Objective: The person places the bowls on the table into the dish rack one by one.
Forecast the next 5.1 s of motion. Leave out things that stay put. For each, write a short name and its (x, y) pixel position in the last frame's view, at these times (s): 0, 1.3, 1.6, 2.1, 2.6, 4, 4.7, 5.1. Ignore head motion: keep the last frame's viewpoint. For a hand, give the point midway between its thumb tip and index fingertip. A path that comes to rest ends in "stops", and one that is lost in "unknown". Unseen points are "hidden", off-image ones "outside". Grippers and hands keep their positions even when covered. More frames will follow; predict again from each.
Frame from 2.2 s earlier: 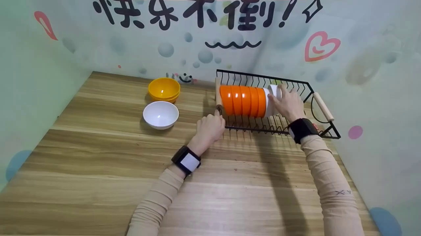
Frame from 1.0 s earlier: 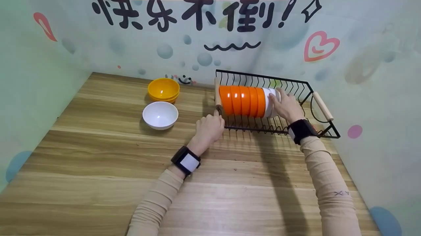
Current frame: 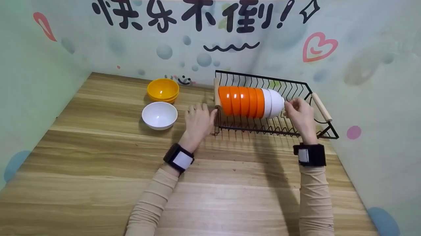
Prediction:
white bowl: (159, 115) (155, 118) (164, 112) (195, 96) (218, 91) (245, 102) (265, 96) (290, 94)
left hand: (209, 104) (176, 111) (183, 111) (199, 104) (215, 103) (229, 108) (218, 112) (219, 111)
right hand: (285, 100) (271, 108) (265, 106) (256, 105) (251, 102) (258, 96) (278, 91) (302, 89)

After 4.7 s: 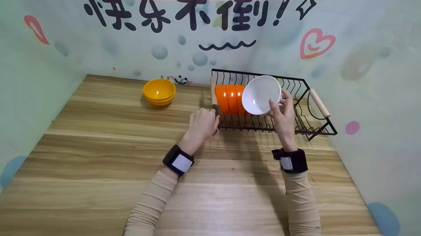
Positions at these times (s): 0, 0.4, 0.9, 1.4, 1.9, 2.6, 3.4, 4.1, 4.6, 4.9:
white bowl: (261, 95) (286, 92) (302, 95) (296, 92) (279, 99) (279, 101) stops
left hand: (214, 112) (216, 111) (216, 111) (216, 110) (216, 110) (216, 110) (215, 111) (214, 112) (184, 86) (171, 91)
right hand: (274, 90) (298, 88) (310, 88) (298, 81) (278, 87) (275, 88) (289, 86) (280, 104) stops

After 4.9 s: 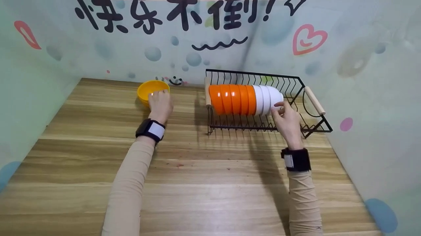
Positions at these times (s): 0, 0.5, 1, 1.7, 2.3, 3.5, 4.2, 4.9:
yellow bowl: (152, 90) (154, 90) (155, 85) (215, 81) (246, 102) (297, 92) (294, 90) (280, 101)
left hand: (166, 92) (161, 97) (158, 91) (209, 93) (239, 113) (211, 107) stops
right hand: (273, 102) (270, 102) (269, 101) (260, 95) (259, 93) (310, 83) (296, 76) (278, 85)

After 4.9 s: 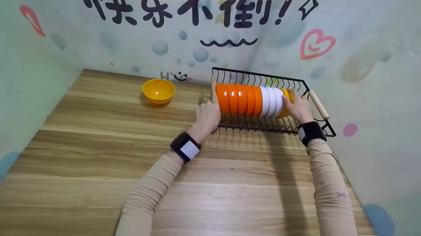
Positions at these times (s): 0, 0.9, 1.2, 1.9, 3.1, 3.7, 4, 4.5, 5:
yellow bowl: (159, 91) (159, 91) (159, 91) (159, 91) (159, 88) (165, 89) (178, 83) (208, 77) (240, 91)
left hand: (215, 107) (216, 107) (216, 107) (214, 107) (163, 95) (167, 95) (178, 91) (205, 91) (231, 103)
right hand: (284, 87) (293, 90) (292, 99) (279, 106) (274, 107) (273, 107) (272, 107) (271, 104) (262, 101)

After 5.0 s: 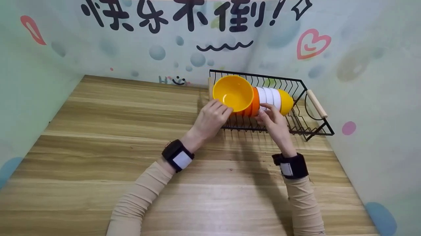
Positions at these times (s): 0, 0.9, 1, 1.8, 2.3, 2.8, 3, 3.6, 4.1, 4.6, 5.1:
yellow bowl: (233, 94) (246, 105) (246, 105) (250, 105) (253, 104) (257, 103) (267, 100) (312, 94) (311, 88) (296, 96) (291, 102)
left hand: (227, 105) (239, 116) (239, 116) (225, 103) (210, 101) (212, 110) stops
right hand: (259, 103) (259, 100) (259, 99) (263, 98) (267, 96) (272, 96) (281, 94) (324, 90) (316, 79) (296, 84) (290, 89)

